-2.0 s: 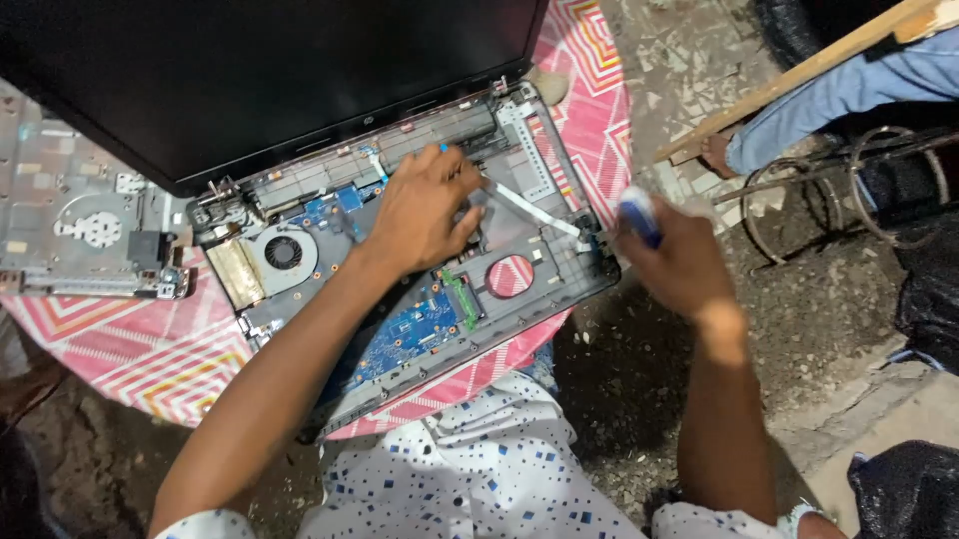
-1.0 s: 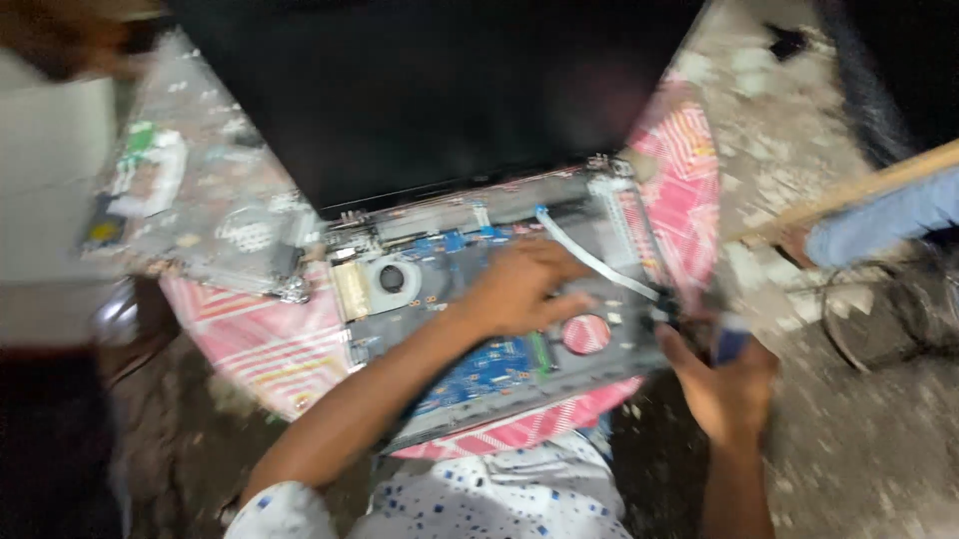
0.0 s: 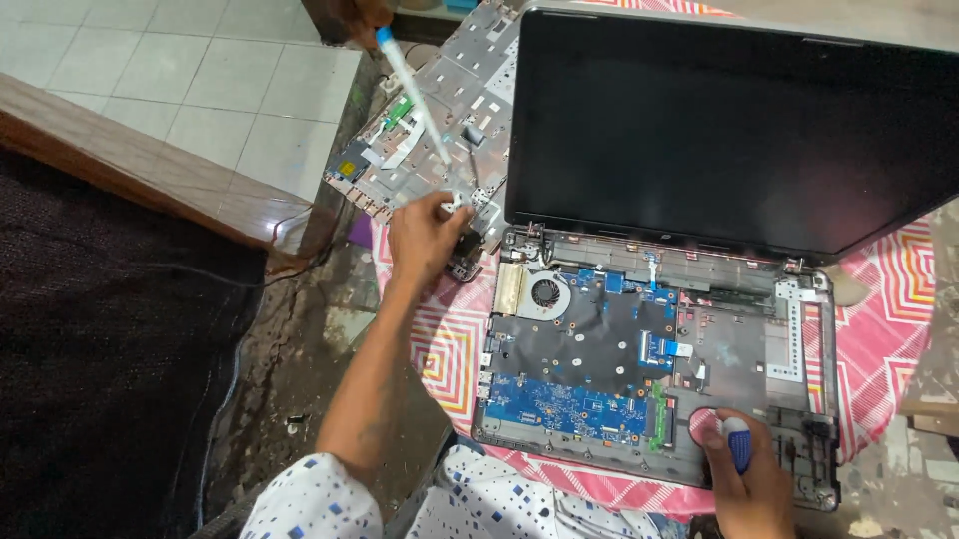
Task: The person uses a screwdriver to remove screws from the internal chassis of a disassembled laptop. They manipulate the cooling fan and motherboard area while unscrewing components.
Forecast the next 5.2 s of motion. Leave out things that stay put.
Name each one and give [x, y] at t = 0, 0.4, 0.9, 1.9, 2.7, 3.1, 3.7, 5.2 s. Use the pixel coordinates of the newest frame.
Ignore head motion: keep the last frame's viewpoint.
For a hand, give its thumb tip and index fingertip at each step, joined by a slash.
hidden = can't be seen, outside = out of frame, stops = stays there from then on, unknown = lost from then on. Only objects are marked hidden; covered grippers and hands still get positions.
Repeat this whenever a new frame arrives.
long screwdriver with blue and white handle: [736, 443] [797, 461] outside [776, 466] outside outside outside hidden
small USB board with white ribbon cable: [430, 132] [486, 161] [485, 177] stops
left hand: [472, 208]/[457, 198] [461, 210]/[455, 203] [563, 397]/[578, 380] [548, 282]/[529, 264] stops
right hand: [712, 428]/[717, 422] [783, 472]/[802, 445] outside [910, 480]/[892, 456] outside outside outside unknown

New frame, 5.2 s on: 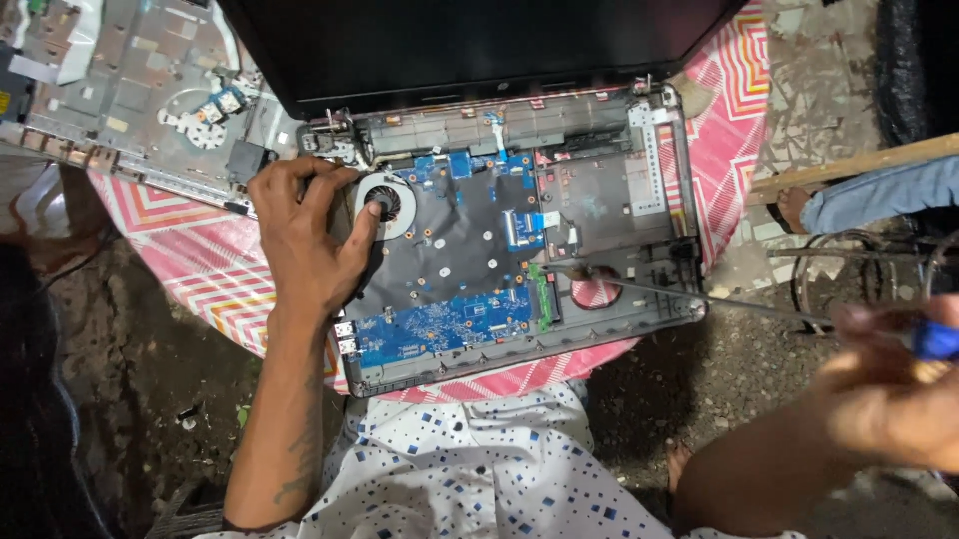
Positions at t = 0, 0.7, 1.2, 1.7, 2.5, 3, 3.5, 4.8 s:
long screwdriver with blue and white handle: hidden [791, 307] [794, 293] [755, 256] [740, 293] [767, 301] [741, 256] [772, 287]
left hand: [372, 199]/[353, 176] [373, 200]/[352, 175] [378, 198]/[354, 174] [375, 201]/[352, 176] [624, 290]/[632, 280] [634, 283]/[586, 278] [672, 238]/[714, 176] [822, 325]/[768, 244]

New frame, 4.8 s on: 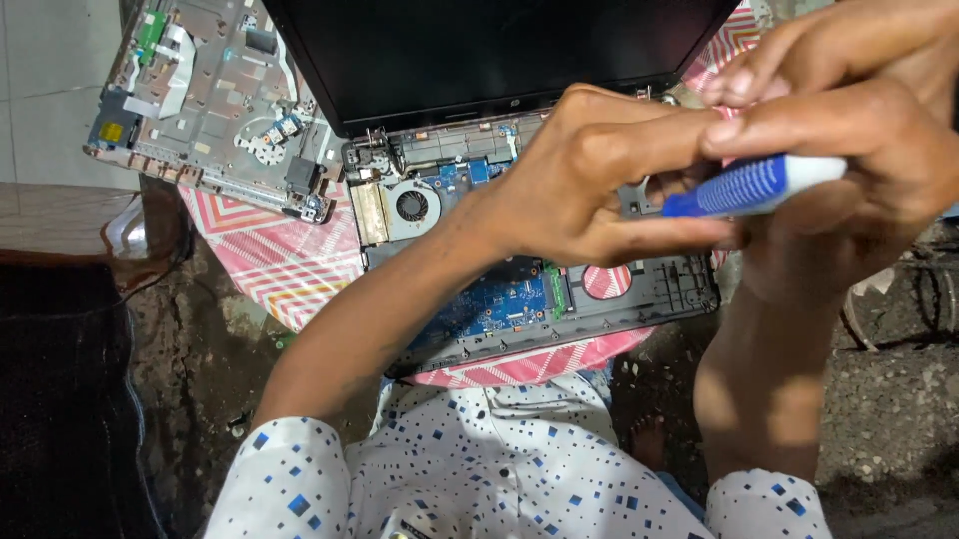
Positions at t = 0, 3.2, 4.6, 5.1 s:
long screwdriver with blue and white handle: [689, 205] hidden [714, 202] [721, 195]
left hand: [735, 235]/[694, 179] [598, 252]/[565, 255] [605, 263]/[587, 250] [604, 261]/[573, 254]

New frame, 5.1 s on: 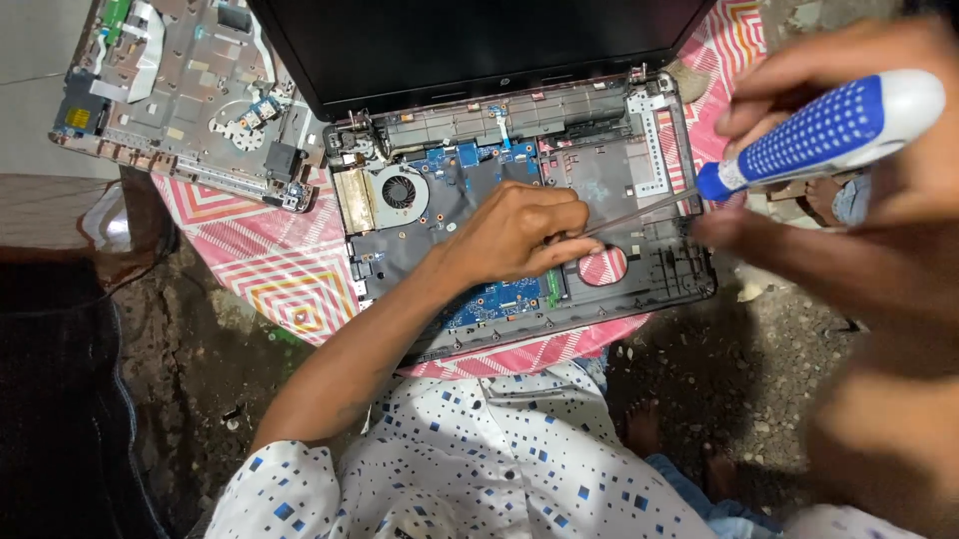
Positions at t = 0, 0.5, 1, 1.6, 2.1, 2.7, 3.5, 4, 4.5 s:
long screwdriver with blue and white handle: [719, 181] [790, 238] [775, 249] [742, 243] [740, 244] [754, 225] [722, 241] [716, 261] [655, 268]
left hand: [597, 251]/[565, 244] [519, 259]/[513, 252] [531, 255]/[524, 261] [531, 241]/[533, 241] [388, 228]/[390, 226] [543, 267]/[545, 264] [542, 280]/[538, 282] [498, 298]/[496, 306] [417, 265]/[431, 250]
right hand: [691, 231]/[741, 93] [592, 249]/[584, 262] [657, 248]/[640, 253] [667, 243]/[641, 253] [660, 242]/[635, 253] [607, 260]/[596, 265] [600, 260]/[592, 273] [775, 249]/[729, 214] [757, 237]/[785, 219]

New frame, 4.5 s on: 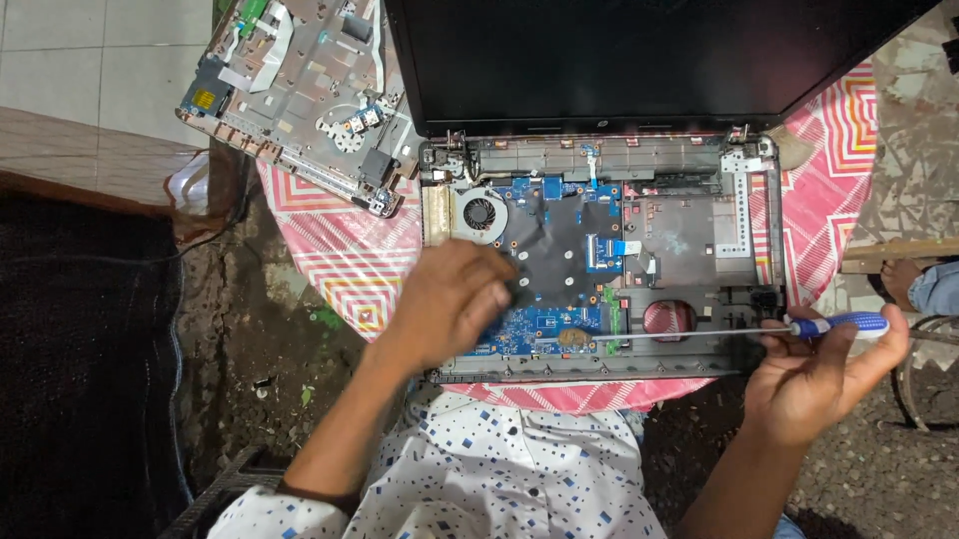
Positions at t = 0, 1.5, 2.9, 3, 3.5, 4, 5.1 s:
silver laptop cooling fan: [479, 216] [481, 214] [313, 104] [325, 105] [338, 121] stops
left hand: [501, 294]/[511, 278] [471, 201]/[460, 188] [292, 98]/[286, 90] [307, 103]/[296, 90] [336, 148]/[335, 143] [496, 274]/[475, 245] [425, 243]/[421, 252]
right hand: [850, 325]/[885, 312] [834, 328]/[871, 315] [825, 324]/[860, 309] [823, 323]/[859, 309] [830, 325]/[863, 310] stops

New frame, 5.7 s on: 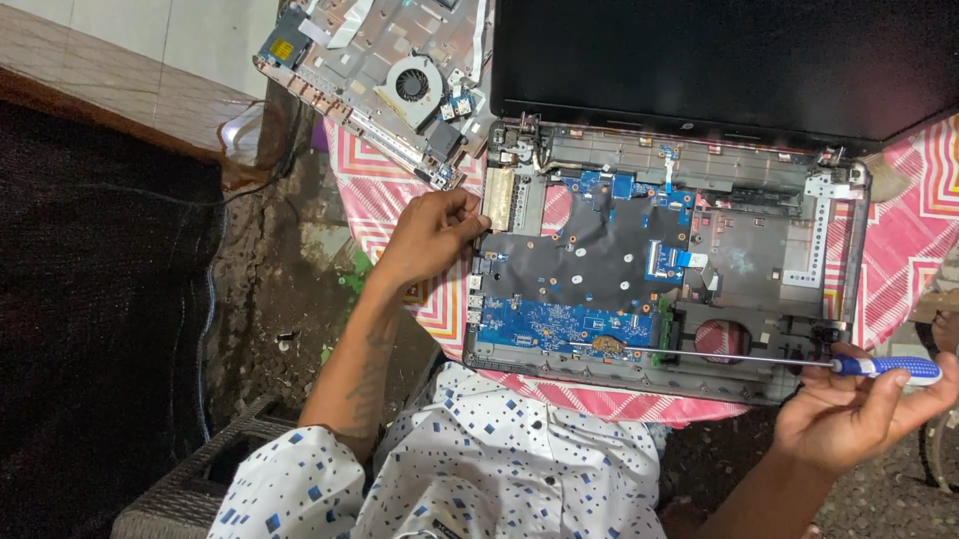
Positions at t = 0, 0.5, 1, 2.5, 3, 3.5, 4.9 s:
long screwdriver with blue and white handle: [769, 361] [772, 361] [789, 311] [554, 149] [547, 164] [495, 225] [508, 251]
left hand: [484, 224]/[473, 236] [476, 238]/[482, 227] [476, 233]/[482, 206] [490, 256]/[495, 250] [474, 242]/[490, 229] [461, 234]/[475, 221] [539, 253]/[508, 213]
right hand: [903, 376]/[941, 363] [898, 371]/[943, 352] [946, 321]/[923, 292] [552, 68]/outside [568, 80]/[637, 34] [560, 182]/[560, 135] [430, 220]/[472, 107]

